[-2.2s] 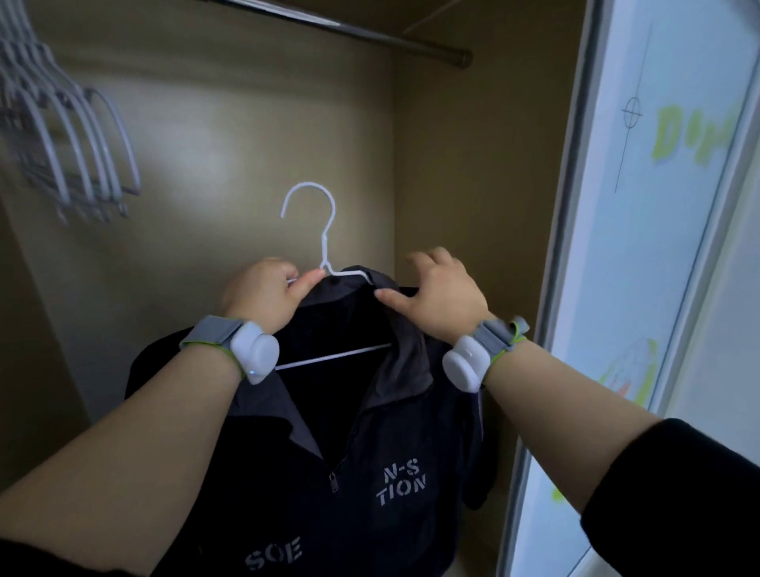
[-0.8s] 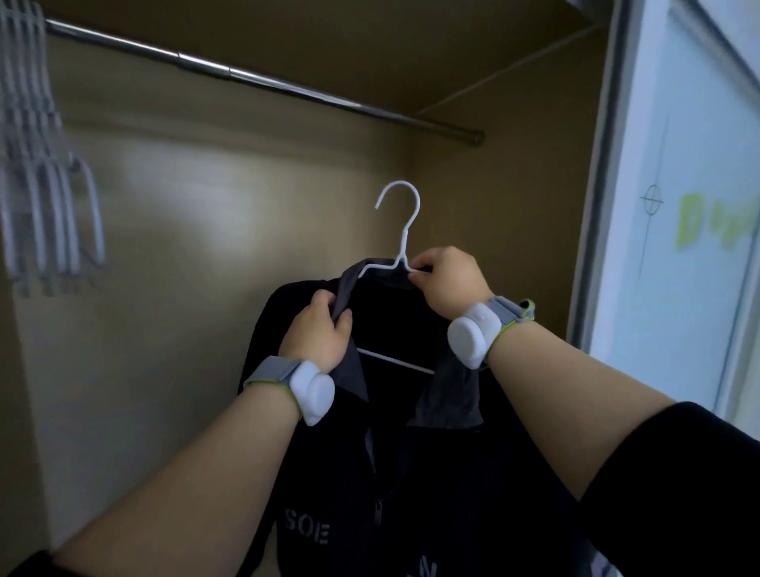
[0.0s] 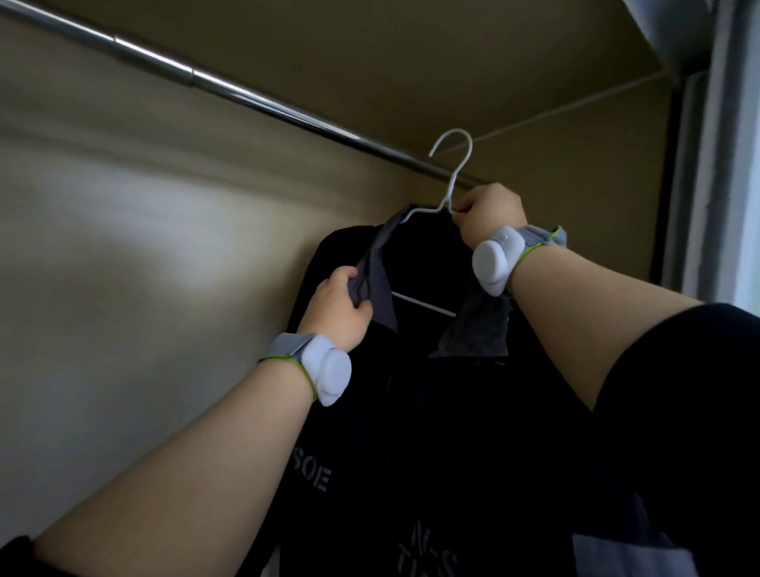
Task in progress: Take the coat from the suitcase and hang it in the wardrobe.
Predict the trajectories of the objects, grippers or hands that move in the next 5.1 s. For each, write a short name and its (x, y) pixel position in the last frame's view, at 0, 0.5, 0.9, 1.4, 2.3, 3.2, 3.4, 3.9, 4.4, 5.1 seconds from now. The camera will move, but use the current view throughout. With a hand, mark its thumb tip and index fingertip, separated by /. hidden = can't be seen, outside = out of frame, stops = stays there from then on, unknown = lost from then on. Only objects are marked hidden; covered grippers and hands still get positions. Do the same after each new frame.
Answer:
black coat with grey collar: (433, 434) (427, 407) (447, 424) (452, 448) (447, 437) (412, 467) (415, 466) (463, 465) stops
white wire hanger: (446, 206) (431, 219) stops
left hand: (368, 297)/(353, 264) (370, 300)/(362, 274) (372, 334)/(357, 311) (391, 451)/(387, 439) (381, 464)/(389, 467) (376, 466)/(366, 479) (381, 468)/(371, 467) (551, 537)/(509, 477) (478, 511)/(461, 500) (144, 486)/(136, 476)
right hand: (461, 210)/(456, 213) (450, 223)/(446, 228) (432, 263)/(425, 252) (414, 412)/(417, 426) (383, 463)/(382, 451) (385, 355)/(389, 354) (390, 335)/(389, 332) (469, 390)/(450, 372) (473, 450)/(451, 437) (155, 425)/(127, 410)

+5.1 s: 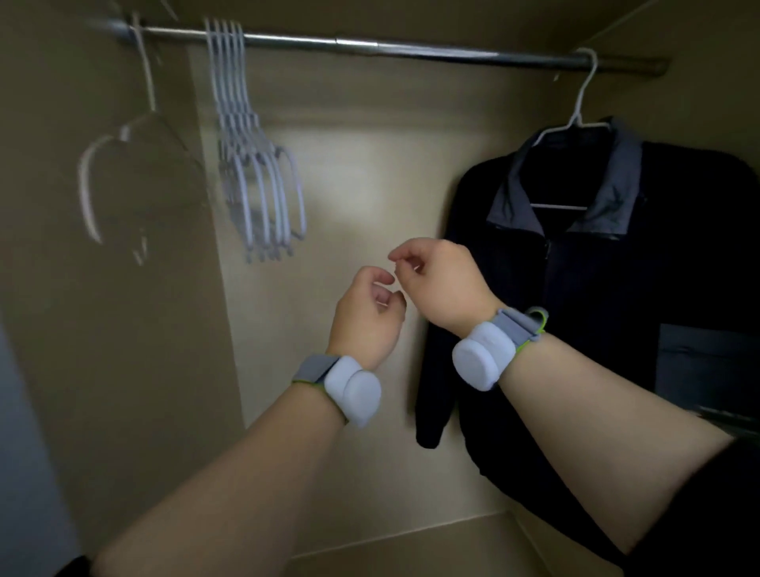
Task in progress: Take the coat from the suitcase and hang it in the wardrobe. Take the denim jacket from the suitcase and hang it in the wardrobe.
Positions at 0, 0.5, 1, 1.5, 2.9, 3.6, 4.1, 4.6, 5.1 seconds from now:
white wire hanger: (261, 149) (257, 146) (276, 99) (393, 239) hidden hidden hidden hidden hidden
left hand: (396, 295)/(396, 285) (333, 281)/(325, 265) (306, 262)/(302, 250) (407, 286)/(410, 261) unknown
right hand: (402, 261)/(386, 257) (271, 152)/(282, 179) (322, 114)/(312, 145) (441, 236)/(440, 270) unknown

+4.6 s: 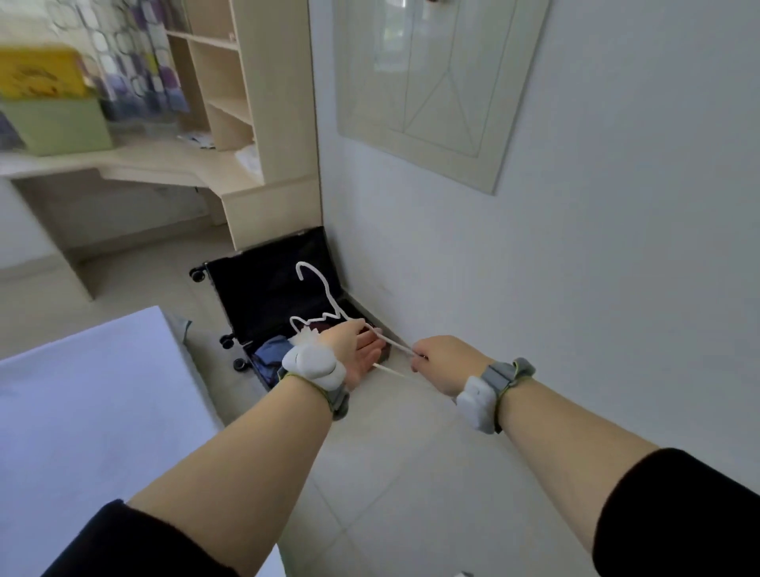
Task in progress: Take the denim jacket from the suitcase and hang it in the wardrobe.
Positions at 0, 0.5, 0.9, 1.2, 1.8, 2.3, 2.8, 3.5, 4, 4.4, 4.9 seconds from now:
white wire hanger: (344, 324) (359, 289) (328, 265) (306, 250) (304, 256) (300, 298) (300, 320) (305, 292) (306, 240) (310, 188) (304, 124)
blue denim jacket: (272, 355) (272, 355) (272, 355) (272, 355) (272, 355) (272, 355) (292, 359) (286, 326) (286, 257) (296, 194) (304, 167)
left hand: (365, 324)/(375, 331) (337, 273)/(350, 289) (327, 260)/(332, 263) (304, 245)/(312, 247) (280, 283)/(283, 282) (279, 332)/(274, 340) (279, 347)/(262, 357) (276, 324)/(277, 325) (256, 251)/(261, 249) (268, 174)/(266, 170) (238, 136)/(241, 129)
right hand: (412, 353)/(415, 364) (408, 293)/(424, 298) (339, 268)/(325, 260) (303, 247)/(297, 250) (299, 255)/(307, 258) (299, 295)/(302, 302) (296, 317)/(293, 321) (303, 290)/(303, 294) (298, 242)/(304, 243) (302, 190)/(304, 189) (295, 132)/(295, 131)

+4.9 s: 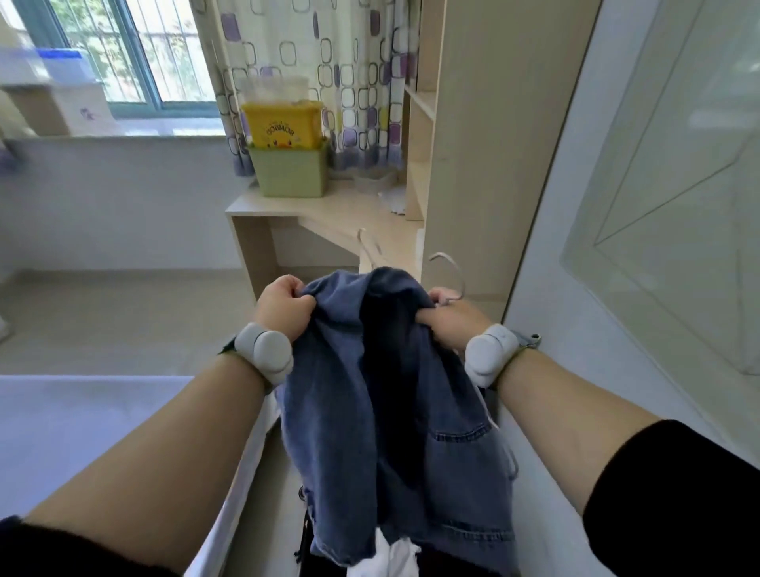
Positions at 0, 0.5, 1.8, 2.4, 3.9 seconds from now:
white wire hanger: (445, 303) (410, 311) (305, 300) (347, 273) (422, 313)
blue denim jacket: (392, 416) (358, 431) (200, 405) (274, 405) (281, 415)
left hand: (304, 303)/(304, 299) (379, 418)/(378, 411) (219, 270)/(262, 302) (233, 340)/(236, 344) (252, 266)/(258, 284)
right hand: (417, 317)/(418, 314) (376, 255)/(380, 254) (273, 290)/(277, 290) (329, 266)/(331, 260) (392, 302)/(392, 320)

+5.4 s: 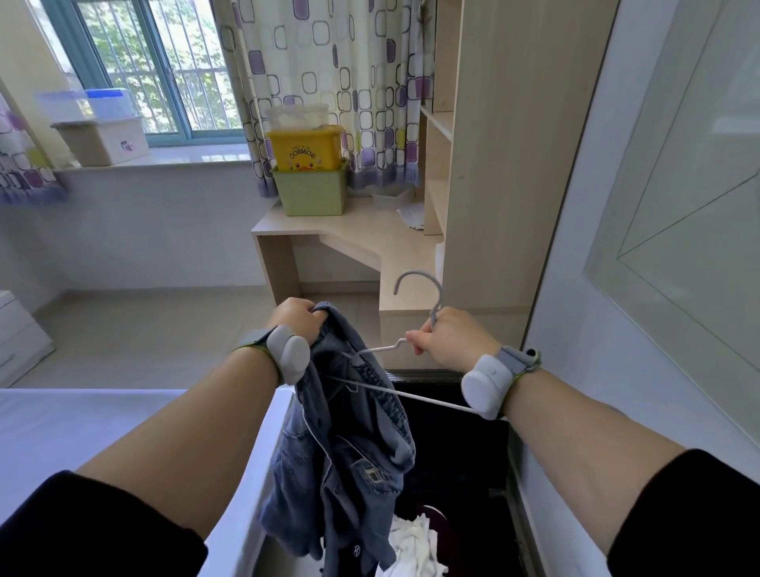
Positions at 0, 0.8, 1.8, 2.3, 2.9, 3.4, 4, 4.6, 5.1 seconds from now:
white wire hanger: (427, 339) (431, 317) (288, 219) (276, 215) (225, 237) (229, 259) (255, 249) (271, 258) (273, 233)
blue denim jacket: (338, 446) (361, 423) (248, 433) (208, 416) (233, 420) (268, 409) (264, 402) (261, 411) (252, 404)
left hand: (321, 307)/(320, 325) (405, 310)/(368, 321) (259, 225)/(244, 263) (245, 219)/(217, 256) (192, 243)/(188, 274) (202, 268)/(189, 294) (224, 259)/(204, 271) (252, 266)/(233, 271) (235, 242)/(240, 257)
right hand: (406, 328)/(417, 354) (405, 298)/(412, 317) (352, 367)/(373, 343) (308, 356)/(322, 328) (336, 362)/(343, 374) (388, 339)/(377, 328) (426, 300)/(423, 312) (314, 279)/(315, 281) (277, 243)/(304, 227)

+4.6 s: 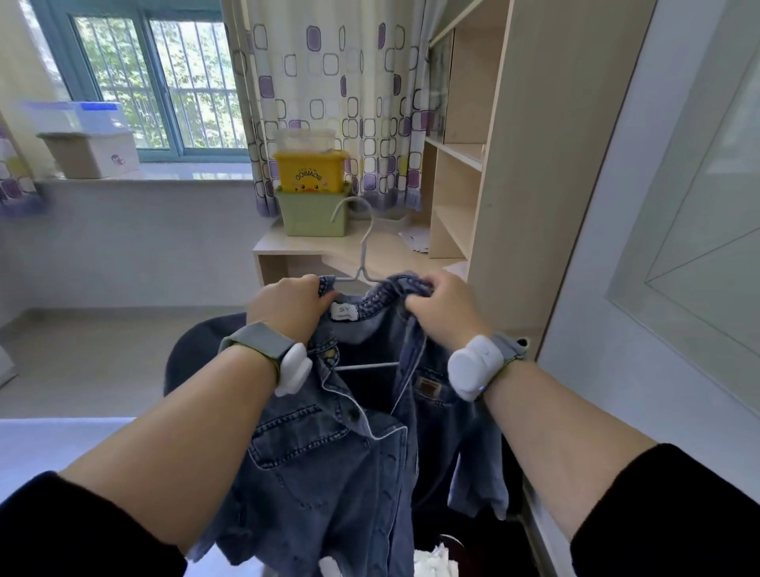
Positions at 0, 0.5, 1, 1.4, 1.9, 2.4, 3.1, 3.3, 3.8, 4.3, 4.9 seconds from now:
white wire hanger: (361, 277) (382, 253) (424, 289) (472, 289) (481, 299) (433, 356) (190, 430) (52, 493) outside hidden hidden
blue denim jacket: (356, 434) (363, 426) (421, 457) (512, 517) (514, 548) outside outside outside hidden hidden hidden
left hand: (338, 285)/(312, 289) (342, 260)/(341, 276) (338, 284)/(334, 308) (393, 348)/(331, 336) (440, 434)/(412, 407) (420, 380)/(378, 310) (194, 449)/(177, 440) (53, 516)/(58, 514) outside unknown
right hand: (411, 298)/(410, 301) (392, 263)/(413, 247) (404, 290)/(424, 304) (449, 278)/(481, 310) (457, 288)/(470, 317) (414, 357)/(444, 376) outside outside outside unknown

